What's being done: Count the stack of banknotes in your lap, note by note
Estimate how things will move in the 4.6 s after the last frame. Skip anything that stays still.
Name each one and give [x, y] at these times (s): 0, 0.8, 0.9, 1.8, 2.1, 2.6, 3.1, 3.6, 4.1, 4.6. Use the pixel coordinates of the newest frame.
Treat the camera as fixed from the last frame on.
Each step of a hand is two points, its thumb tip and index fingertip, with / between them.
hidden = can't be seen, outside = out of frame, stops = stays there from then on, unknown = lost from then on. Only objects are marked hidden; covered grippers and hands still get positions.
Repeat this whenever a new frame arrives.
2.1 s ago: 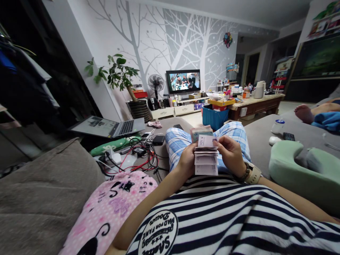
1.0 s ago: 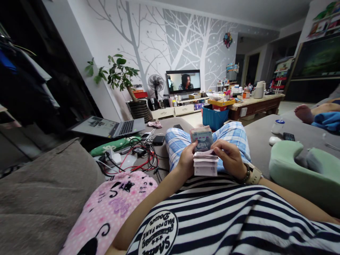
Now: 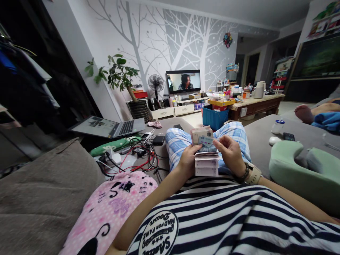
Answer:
left hand: [203, 145]/[206, 141] [200, 138]/[207, 138] [202, 138]/[207, 138] unknown
right hand: [213, 141]/[219, 149] [216, 144]/[216, 152] [215, 144]/[214, 149] [215, 146]/[213, 150] [215, 146]/[213, 151] [215, 148]/[215, 156] [215, 152]/[215, 161] [213, 140]/[220, 149] [216, 140]/[220, 151] [216, 147]/[215, 154]

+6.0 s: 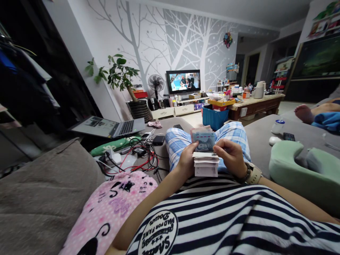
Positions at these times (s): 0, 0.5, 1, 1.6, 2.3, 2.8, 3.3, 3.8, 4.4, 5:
left hand: [200, 141]/[206, 138] [204, 146]/[207, 141] [203, 141]/[208, 139] [203, 140]/[208, 140] [200, 138]/[207, 138] [202, 144]/[204, 142] [203, 141]/[207, 139] [202, 145]/[202, 140] [201, 146]/[200, 146] [203, 144]/[205, 142]
right hand: [213, 147]/[218, 155] [215, 139]/[220, 150] [217, 140]/[221, 151] [216, 143]/[216, 150] [216, 147]/[215, 158] [214, 140]/[221, 148] [217, 139]/[220, 150] [216, 142]/[216, 148] stops

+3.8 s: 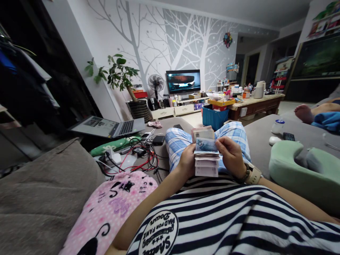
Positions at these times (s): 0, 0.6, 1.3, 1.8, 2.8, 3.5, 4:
left hand: [202, 145]/[202, 140] [201, 146]/[200, 146] [203, 144]/[205, 142] [201, 145]/[202, 147] [201, 143]/[200, 143] [201, 143]/[202, 141] [203, 146]/[205, 142]
right hand: [216, 142]/[216, 148] [216, 140]/[217, 148] [215, 140]/[216, 148] [214, 143]/[214, 149] [213, 151]/[213, 158] [213, 150]/[217, 159] [214, 138]/[218, 149]

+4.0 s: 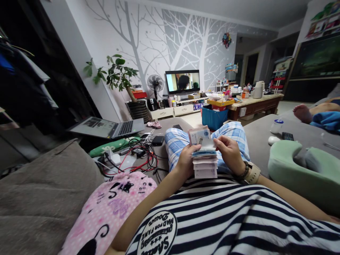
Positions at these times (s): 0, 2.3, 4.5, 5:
left hand: [203, 146]/[204, 142] [199, 135]/[204, 139] unknown
right hand: [213, 138]/[217, 149] [214, 146]/[214, 151] [213, 145]/[216, 152] [212, 147]/[210, 150]

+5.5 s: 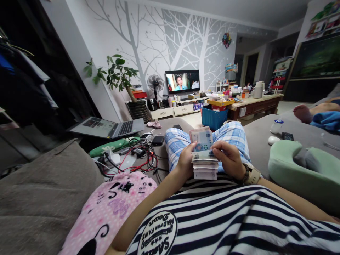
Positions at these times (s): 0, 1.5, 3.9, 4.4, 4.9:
right hand: [213, 150]/[212, 155] [213, 158]/[213, 166] [213, 147]/[212, 150] [213, 149]/[212, 154] [211, 153]/[213, 161]

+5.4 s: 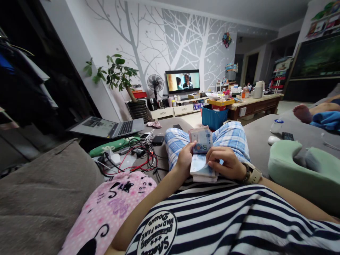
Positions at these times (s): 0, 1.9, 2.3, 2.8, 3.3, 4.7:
left hand: [200, 139]/[201, 140] [198, 136]/[203, 139] [199, 139]/[201, 140] [199, 140]/[199, 142] [203, 145]/[200, 146] unknown
right hand: [208, 163]/[211, 169] [211, 148]/[210, 151] [213, 149]/[212, 154] [212, 156]/[213, 165] [213, 140]/[218, 150] [213, 149]/[212, 153]

